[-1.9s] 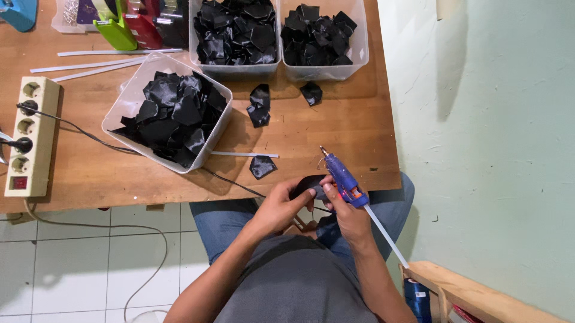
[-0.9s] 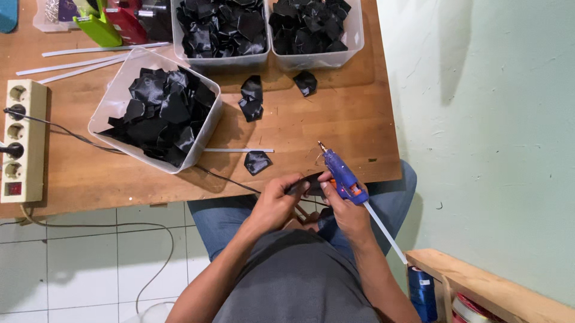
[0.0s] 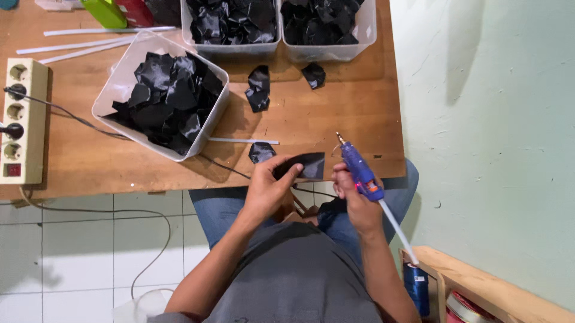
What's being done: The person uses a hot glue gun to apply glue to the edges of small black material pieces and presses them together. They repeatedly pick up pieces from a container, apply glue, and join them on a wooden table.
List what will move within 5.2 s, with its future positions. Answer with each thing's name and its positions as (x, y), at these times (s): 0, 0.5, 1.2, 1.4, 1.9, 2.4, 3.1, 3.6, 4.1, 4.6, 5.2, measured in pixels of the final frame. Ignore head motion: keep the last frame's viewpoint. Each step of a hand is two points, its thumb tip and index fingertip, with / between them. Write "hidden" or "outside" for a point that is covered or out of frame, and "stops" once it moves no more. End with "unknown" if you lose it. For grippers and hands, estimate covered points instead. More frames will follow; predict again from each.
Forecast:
blue hot glue gun: (360, 170) (352, 178) (351, 164) (352, 166) (351, 173) (349, 179) (346, 178) stops
black satin ribbon piece: (305, 166) (300, 160) (308, 173) (309, 177) (312, 182) (310, 184) (307, 181) stops
left hand: (301, 166)/(303, 162) (296, 160)/(298, 156) (309, 174)/(310, 168) (313, 176)/(313, 170) (307, 171)/(312, 182) (309, 175)/(314, 181) (322, 179)/(323, 182) (316, 179)/(317, 179) stops
right hand: (338, 171)/(335, 169) (346, 179)/(338, 187) (325, 175)/(326, 167) (327, 174)/(328, 168) (328, 175)/(325, 169) (327, 180)/(322, 176) (327, 179)/(321, 177) (326, 181)/(320, 179) (323, 179)/(319, 177) stops

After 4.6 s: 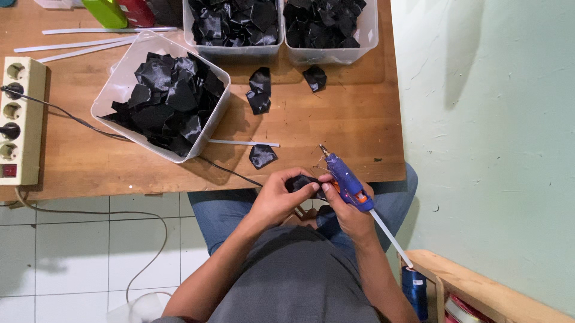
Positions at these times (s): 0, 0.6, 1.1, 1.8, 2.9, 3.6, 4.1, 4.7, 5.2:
blue hot glue gun: (347, 180) (347, 180) (342, 184) (340, 185) (341, 185) (339, 185) (336, 187) stops
black satin ribbon piece: (306, 185) (306, 185) (304, 189) (300, 190) (303, 191) (303, 191) (301, 195) stops
left hand: (317, 186)/(317, 184) (319, 185)/(318, 185) (314, 192)/(313, 192) (311, 192)/(310, 194) (318, 197)/(318, 200) (312, 193)/(310, 197) (314, 195)/(313, 207) (311, 196)/(312, 210) (309, 197)/(309, 208)
right hand: (324, 185)/(322, 180) (326, 182)/(324, 177) (322, 188)/(318, 183) (320, 188)/(317, 184) (320, 189)/(319, 185) (319, 188)/(317, 184) (316, 193)/(314, 187) stops

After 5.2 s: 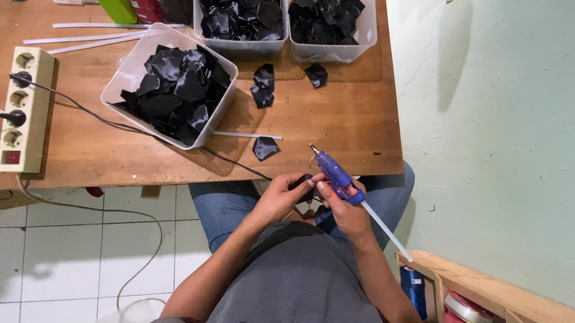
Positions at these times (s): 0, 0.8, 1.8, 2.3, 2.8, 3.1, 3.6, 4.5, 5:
blue hot glue gun: (338, 177) (343, 174) (351, 175) (353, 172) (359, 182) (362, 174) (355, 162) stops
black satin ribbon piece: (304, 186) (306, 184) (314, 190) (314, 191) (301, 170) (302, 171) (318, 186) stops
left hand: (312, 184)/(312, 196) (308, 181)/(308, 192) (312, 175)/(319, 180) (311, 181)/(315, 179) (295, 162)/(300, 157) (296, 161)/(303, 154) (314, 189)/(319, 167) (312, 176)/(313, 175) (306, 175)/(306, 172)
right hand: (318, 183)/(316, 179) (323, 182)/(320, 177) (327, 181)/(331, 170) (332, 176)/(335, 167) (350, 183)/(341, 181) (344, 174)/(341, 171) (330, 172)/(333, 166) (323, 180)/(330, 158) (324, 182)/(331, 164)

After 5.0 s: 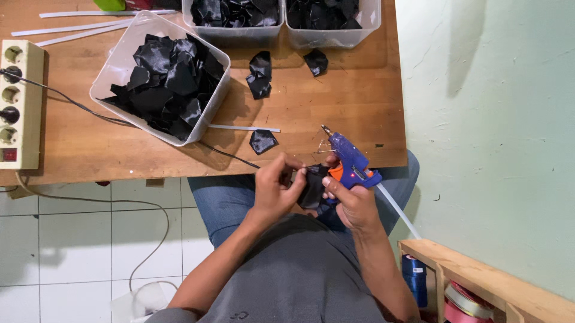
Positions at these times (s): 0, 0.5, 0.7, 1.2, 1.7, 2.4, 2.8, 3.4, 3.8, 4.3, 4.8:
blue hot glue gun: (351, 159) (359, 160) (357, 160) (358, 161) (352, 158) (352, 164) (349, 165) (347, 163) (346, 181) (343, 175) (354, 160)
black satin ribbon piece: (314, 185) (318, 183) (320, 183) (321, 184) (317, 188) (313, 186) (311, 190) (311, 182) (298, 164) (302, 167) (314, 182)
left hand: (303, 171)/(304, 169) (309, 171)/(317, 169) (315, 178)/(318, 166) (316, 172)/(320, 169) (313, 172)/(319, 168) (322, 179)/(321, 163) (316, 178)/(318, 175) (308, 167)/(315, 165) (293, 153)/(301, 145) (291, 151)/(302, 146) (313, 164)/(320, 159)
right hand: (322, 178)/(330, 159) (327, 176)/(336, 154) (325, 177)/(335, 155) (329, 176)/(337, 157) (326, 171)/(328, 161) (321, 172)/(323, 166) (321, 174)/(323, 168) (327, 168)/(328, 163) (335, 186)/(338, 182) (331, 176)/(343, 183) (325, 163)/(328, 155)

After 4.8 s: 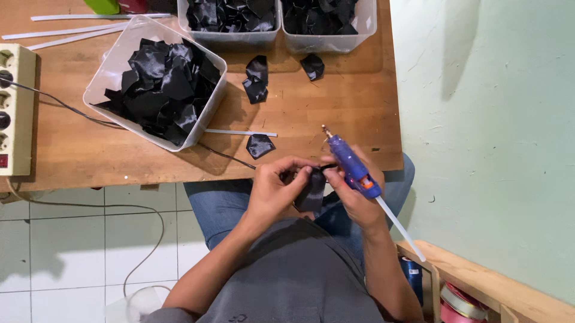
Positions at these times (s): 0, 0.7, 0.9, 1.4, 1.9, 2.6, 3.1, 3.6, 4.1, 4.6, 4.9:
blue hot glue gun: (351, 166) (347, 183) (347, 184) (340, 166) (355, 158) (355, 177) (339, 171) (359, 166) (356, 157) (350, 152) (363, 151)
black satin ribbon piece: (312, 188) (311, 194) (312, 193) (315, 192) (318, 174) (298, 136) (295, 135) (309, 142) (313, 155) (312, 160) (320, 156)
left hand: (311, 170)/(317, 165) (311, 174)/(318, 183) (315, 175)/(322, 181) (317, 172)/(319, 177) (307, 160)/(312, 169) (294, 144)/(290, 149) (290, 143)/(290, 146) (313, 154)/(312, 150) (318, 161)/(316, 165) (321, 173)/(317, 173) (324, 176)/(322, 170)
right hand: (322, 169)/(325, 161) (320, 178)/(318, 172) (325, 182)/(317, 174) (312, 175)/(317, 164) (327, 170)/(333, 149) (348, 176)/(337, 173) (332, 172)/(329, 178) (327, 169)/(329, 156) (328, 157)/(328, 159) (326, 162)/(327, 150) (334, 156)/(337, 154)

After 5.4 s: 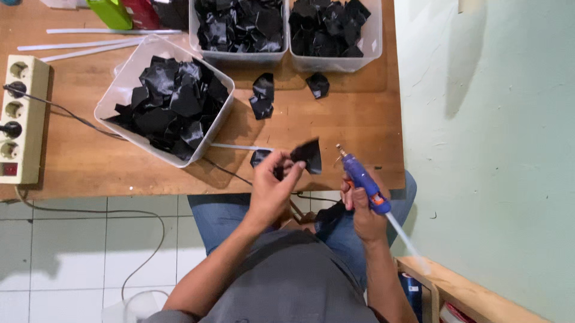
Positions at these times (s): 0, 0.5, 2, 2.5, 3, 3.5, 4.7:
blue hot glue gun: (364, 182) (347, 189) (357, 178) (362, 173) (345, 175) (349, 168) (349, 169)
black satin ribbon piece: (307, 156) (311, 160) (321, 172) (250, 122) stops
black satin ribbon strip: hidden hidden hidden hidden (297, 172) (306, 172) (310, 172)
left hand: (302, 165)/(299, 162) (303, 166)/(308, 157) (318, 181)/(317, 186) (245, 134)/(245, 116) (289, 171)/(292, 154) (298, 183)/(294, 151) (302, 173)/(309, 163)
right hand: (356, 183)/(345, 179) (336, 191)/(343, 196) (324, 183)/(335, 178) (334, 177)/(333, 169) (312, 188)/(323, 175) (321, 176)/(324, 169) (322, 181)/(323, 171)

